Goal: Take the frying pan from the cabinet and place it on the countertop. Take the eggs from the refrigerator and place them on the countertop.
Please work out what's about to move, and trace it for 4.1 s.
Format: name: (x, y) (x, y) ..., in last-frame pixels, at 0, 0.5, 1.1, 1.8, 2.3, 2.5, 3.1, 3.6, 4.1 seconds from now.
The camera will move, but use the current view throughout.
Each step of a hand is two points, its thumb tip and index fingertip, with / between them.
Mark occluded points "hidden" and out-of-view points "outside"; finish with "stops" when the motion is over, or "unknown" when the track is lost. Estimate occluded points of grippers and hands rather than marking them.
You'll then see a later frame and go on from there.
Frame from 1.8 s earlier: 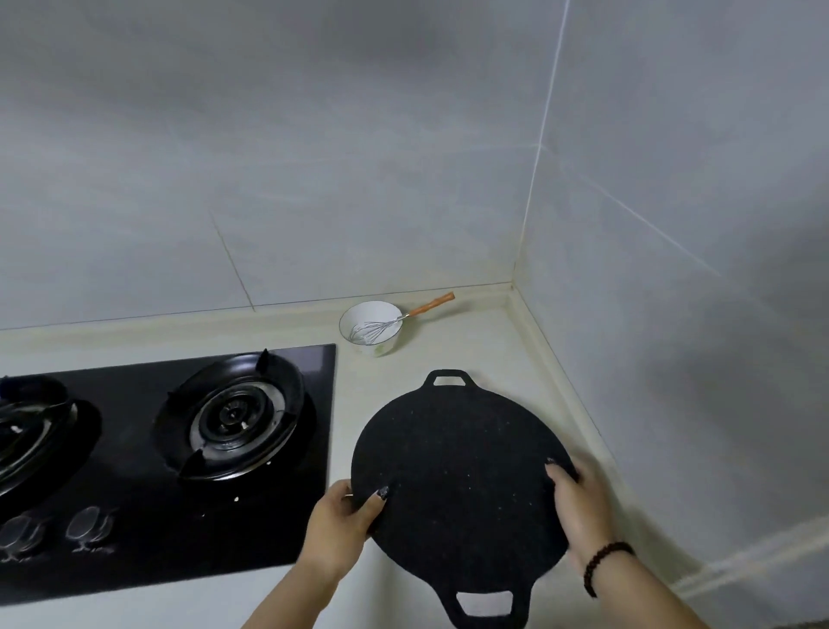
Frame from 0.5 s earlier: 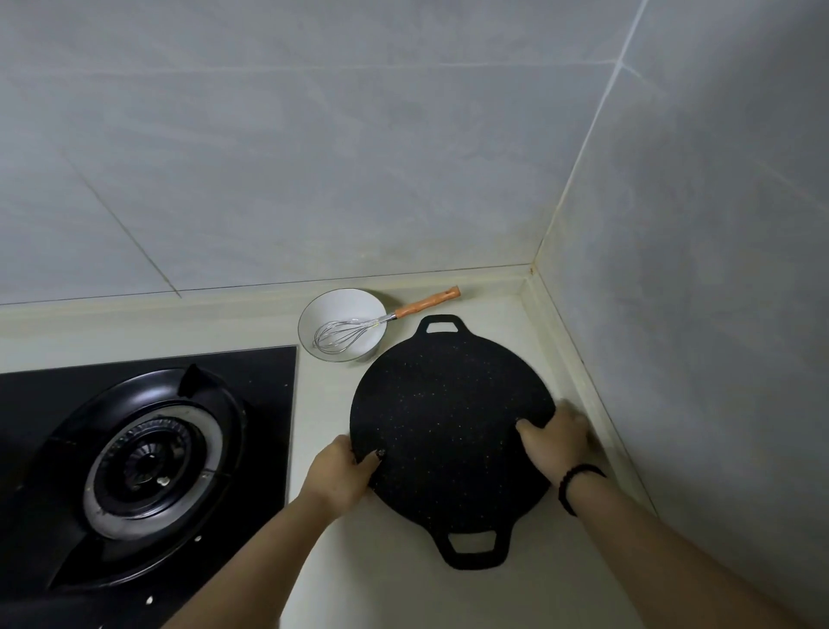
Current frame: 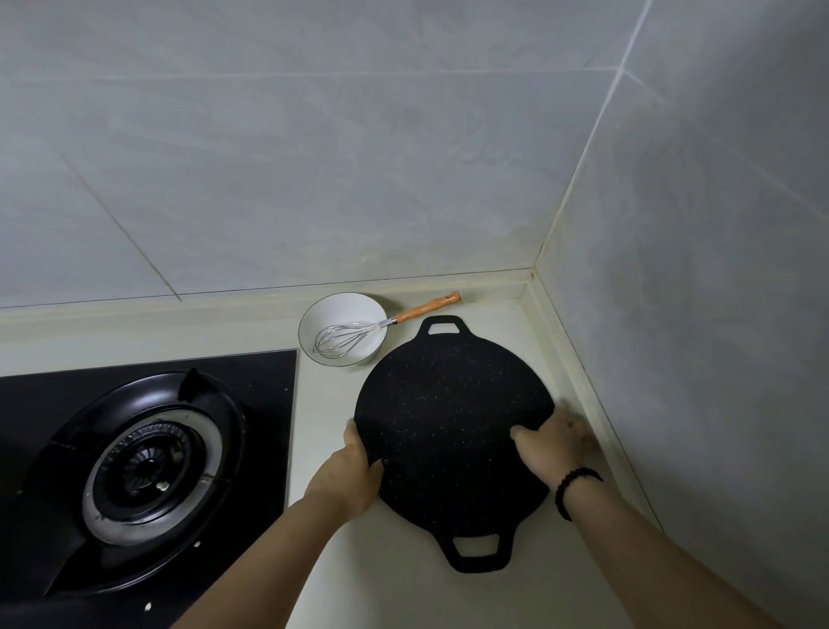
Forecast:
black round frying pan: (453, 434) (454, 433) (455, 425) (462, 409) (462, 409) (462, 409) (462, 409) hidden hidden
left hand: (377, 458)/(352, 416) (378, 459)/(348, 414) (370, 476)/(358, 437) (383, 481)/(367, 448) (327, 538)/(309, 489) (247, 616)/(220, 547) unknown
right hand: (512, 434)/(537, 422) (510, 447)/(533, 431) (514, 440)/(544, 409) (497, 451)/(502, 418) (409, 473)/(408, 431) (331, 536)/(330, 482) outside unknown

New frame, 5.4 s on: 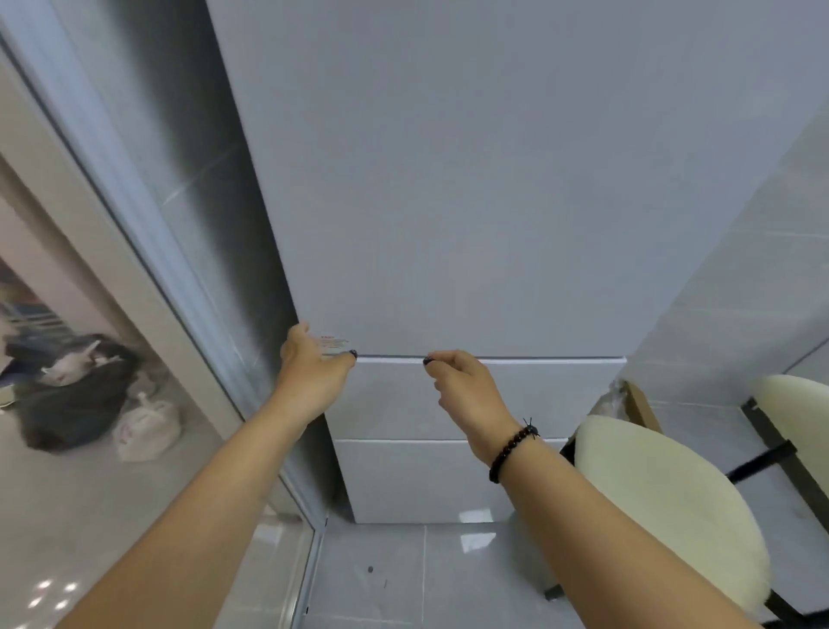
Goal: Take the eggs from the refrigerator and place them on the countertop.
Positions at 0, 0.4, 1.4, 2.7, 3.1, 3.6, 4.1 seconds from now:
white refrigerator door: (486, 169) (469, 152) (518, 140) outside outside outside outside
left hand: (350, 351)/(307, 321) (331, 311)/(298, 289) (233, 357)/(273, 356) outside/(595, 528) outside outside unknown
right hand: (431, 362)/(424, 356) (373, 318)/(374, 308) (291, 411)/(373, 330) unknown

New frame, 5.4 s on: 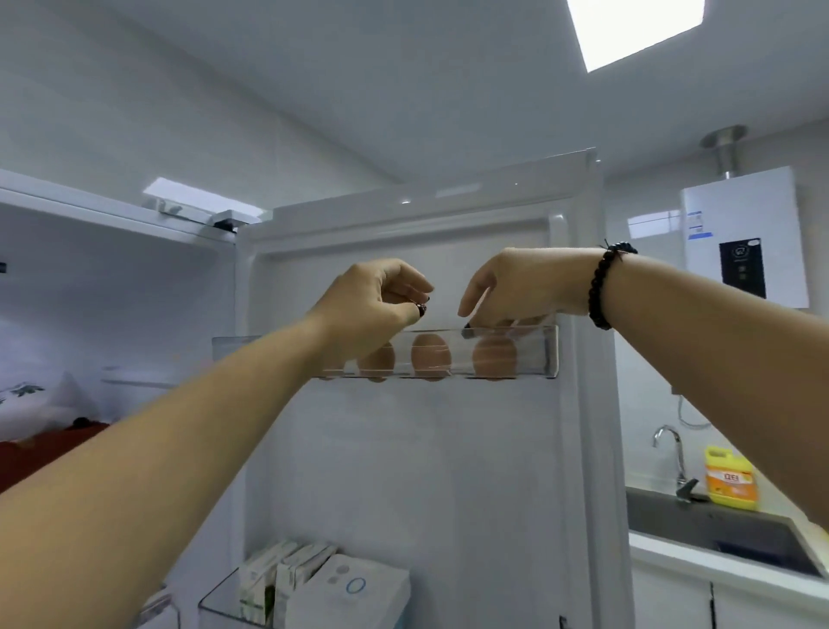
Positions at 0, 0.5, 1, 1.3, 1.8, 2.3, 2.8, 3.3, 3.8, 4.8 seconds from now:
brown egg: (494, 357) (494, 354) (497, 353) (494, 342) (486, 268) (570, 341) outside hidden hidden hidden
brown egg: (430, 355) (431, 355) (435, 356) (431, 342) (406, 254) (462, 373) (722, 621) outside hidden hidden
left hand: (419, 310)/(434, 294) (436, 355)/(453, 342) (428, 378)/(443, 371) (431, 350)/(443, 349) (411, 255)/(410, 234) (448, 372)/(464, 349) (695, 599)/(709, 573) outside unknown
right hand: (468, 327)/(462, 323) (486, 365)/(481, 349) (496, 361)/(481, 351) (483, 351)/(471, 332) (474, 283)/(477, 234) (582, 349)/(590, 303) outside unknown

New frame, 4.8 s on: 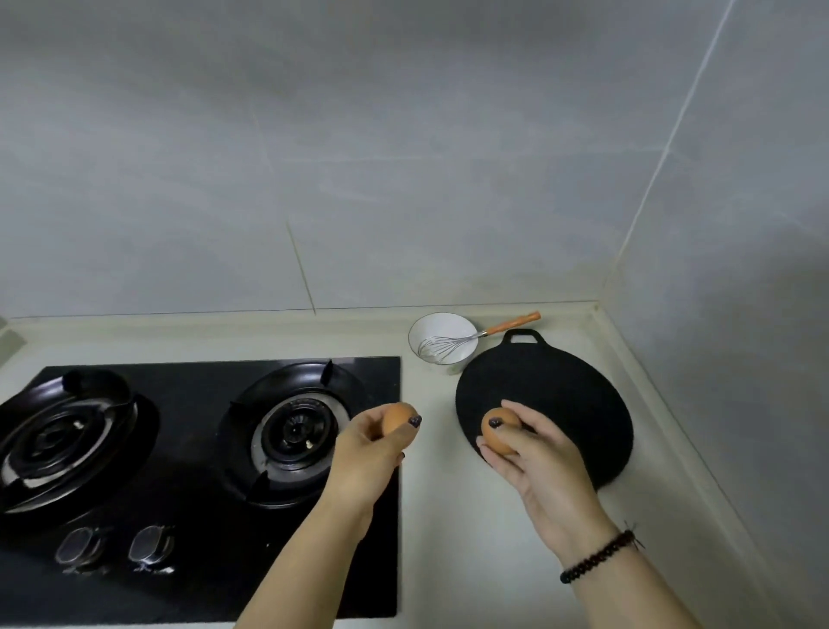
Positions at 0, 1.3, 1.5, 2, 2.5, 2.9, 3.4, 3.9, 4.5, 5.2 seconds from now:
brown egg: (501, 429) (444, 385) (444, 383) (443, 385) (433, 380) (433, 380) hidden hidden hidden hidden
brown egg: (398, 421) (416, 390) (416, 389) (416, 387) (418, 390) (418, 390) (418, 390) hidden hidden hidden
left hand: (417, 422)/(411, 410) (423, 392)/(407, 378) (424, 388)/(404, 375) (417, 396)/(404, 376) (411, 390)/(400, 371) (343, 391)/(335, 370) outside unknown
right hand: (490, 429)/(497, 403) (435, 387)/(443, 378) (435, 383)/(443, 376) (433, 387)/(442, 376) (458, 378)/(457, 365) (408, 372)/(400, 358) (104, 591)/(76, 577) unknown

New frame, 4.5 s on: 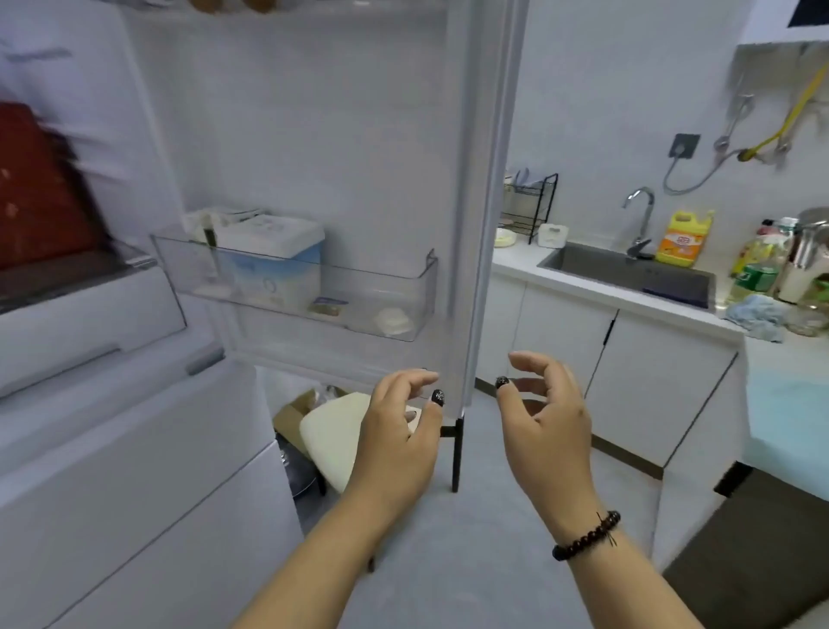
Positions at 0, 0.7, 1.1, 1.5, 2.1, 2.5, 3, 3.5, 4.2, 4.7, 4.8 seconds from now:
brown egg: (260, 4) (260, 4) (260, 4) (260, 4) (260, 4) (260, 4) outside outside outside outside outside
brown egg: (206, 4) (206, 4) (206, 4) (206, 4) (206, 4) (206, 4) outside outside outside outside outside
left hand: (433, 401)/(447, 376) (209, 241)/(214, 219) (172, 202)/(181, 186) (128, 74)/(142, 61) outside outside outside outside outside outside outside
right hand: (503, 381)/(508, 357) (296, 227)/(280, 197) (254, 202)/(235, 180) (172, 60)/(162, 8) outside outside outside outside outside outside outside

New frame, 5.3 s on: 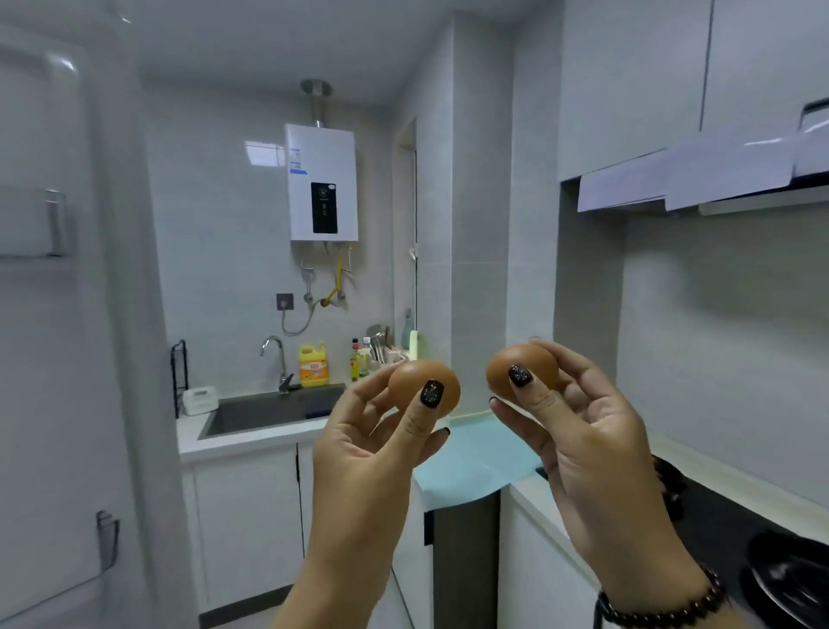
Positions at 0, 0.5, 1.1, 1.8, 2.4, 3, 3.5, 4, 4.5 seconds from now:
brown egg: (522, 372) (768, 468) outside outside outside outside outside outside hidden
brown egg: (424, 389) (662, 460) (802, 487) outside outside outside outside outside hidden
left hand: (439, 410)/(415, 363) (673, 469)/(640, 446) (807, 483)/(792, 482) outside outside outside outside outside outside
right hand: (526, 383)/(528, 341) (766, 477)/(767, 445) outside outside outside outside outside outside outside

